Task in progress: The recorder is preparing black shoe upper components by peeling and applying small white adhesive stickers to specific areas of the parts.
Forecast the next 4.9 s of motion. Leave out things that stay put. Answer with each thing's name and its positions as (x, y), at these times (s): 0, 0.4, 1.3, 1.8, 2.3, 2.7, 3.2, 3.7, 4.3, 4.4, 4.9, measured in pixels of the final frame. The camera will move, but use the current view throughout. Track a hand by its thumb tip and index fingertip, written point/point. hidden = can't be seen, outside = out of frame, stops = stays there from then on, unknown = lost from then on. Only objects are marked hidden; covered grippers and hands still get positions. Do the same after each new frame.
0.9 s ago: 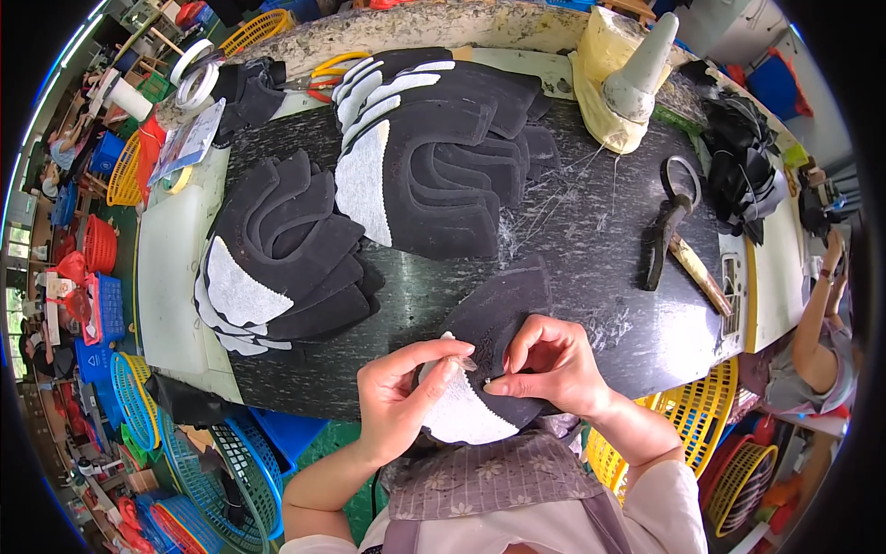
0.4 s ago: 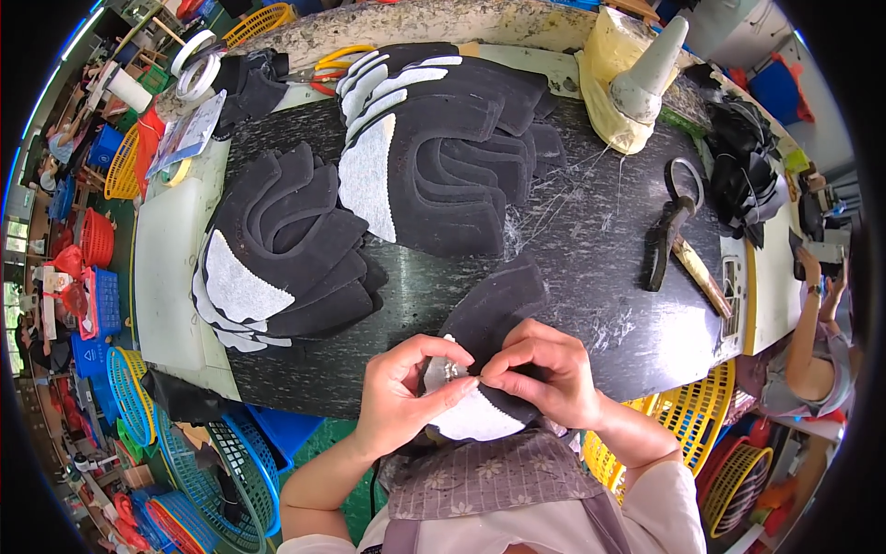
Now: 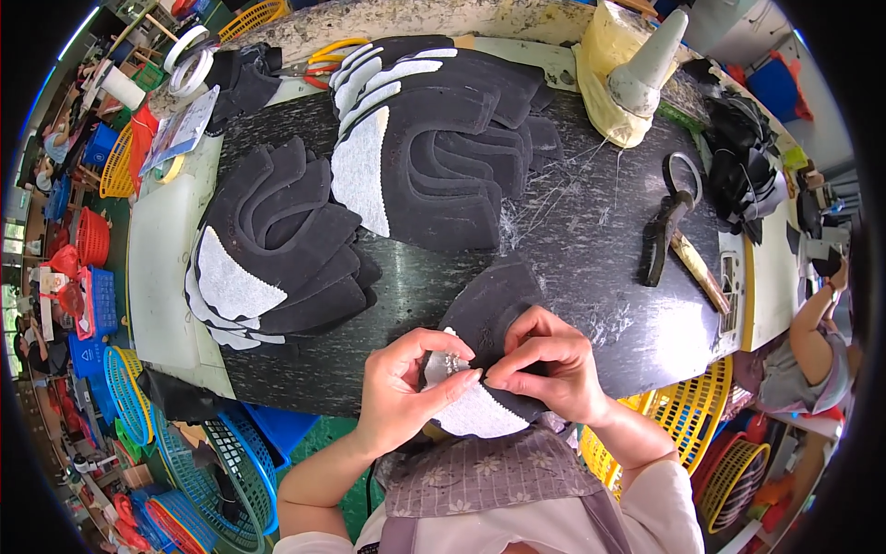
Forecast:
black shoe upper with white toe patch: (480, 360) (484, 361) (468, 353) (252, 255) stops
black shoe upper with white toe patch: (393, 166) (393, 166) (393, 166) (408, 157) (453, 306) (453, 306) (492, 333) (502, 347) (501, 359) (498, 359) (453, 336)
crumpled bunch of clear adhesive backing strips: (451, 364) (456, 370) (442, 381) (177, 278) (464, 367) (449, 368) (433, 370) (419, 372) (434, 360) (436, 358) (450, 347)
left hand: (473, 382)/(467, 355) (472, 384)/(468, 359) (456, 381)/(445, 371) (205, 278)/(199, 260) (470, 388)/(483, 386) (410, 317)/(421, 298) (440, 341)/(460, 326) (442, 376)/(458, 358) (475, 381)/(478, 355) (474, 385)/(474, 356) (407, 352)/(415, 329)
right hand: (496, 390)/(493, 378) (493, 386)/(518, 371) (474, 378)/(498, 377) (464, 241)/(453, 222) (494, 379)/(483, 357) (524, 338)/(524, 333) (504, 372)/(500, 362) (511, 367)/(513, 356) (501, 376)/(536, 363) (499, 377)/(527, 366) (467, 344)/(471, 327)

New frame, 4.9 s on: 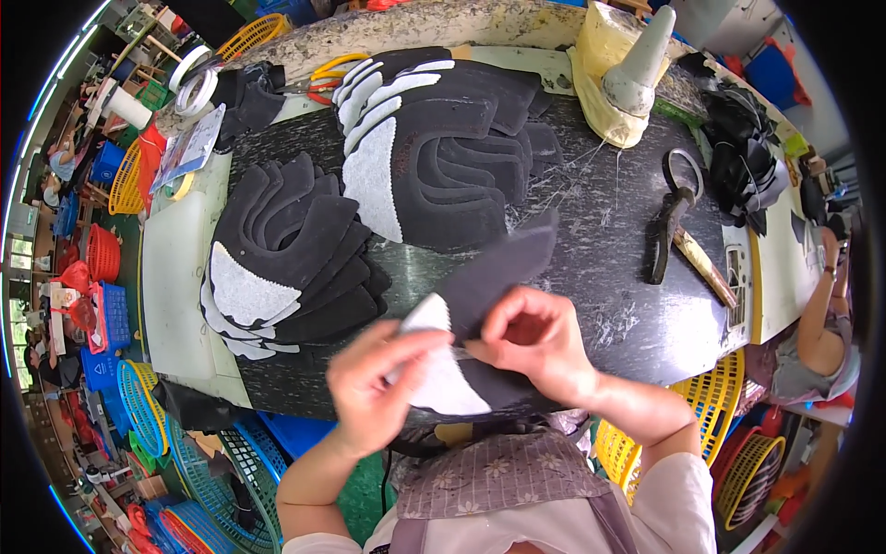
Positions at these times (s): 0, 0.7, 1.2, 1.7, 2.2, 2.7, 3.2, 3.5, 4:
black shoe upper with white toe patch: (461, 339) (264, 259) stops
black shoe upper with white toe patch: (403, 173) (431, 188) (465, 311) (476, 318) (504, 360) (510, 362) (517, 369) (524, 367) (521, 354)
crumpled bunch of clear adhesive backing strips: (458, 350) (383, 355) (417, 318) (448, 285) (459, 351) hidden hidden hidden hidden
left hand: (418, 356)/(425, 334) (392, 365)/(420, 374) (490, 426)/(505, 419) (437, 305)/(444, 299) (467, 368)/(483, 363) (481, 377)/(497, 371) (484, 383)/(499, 375) (494, 386)/(509, 378) (504, 383)/(514, 367)
right hand: (475, 347)/(479, 330) (470, 258)/(450, 235) (505, 421)/(493, 405) (519, 364)/(519, 361) (536, 381)/(528, 368) (524, 384)/(523, 369) (531, 381)/(532, 369) (533, 387)/(538, 374) (524, 381)/(570, 363)

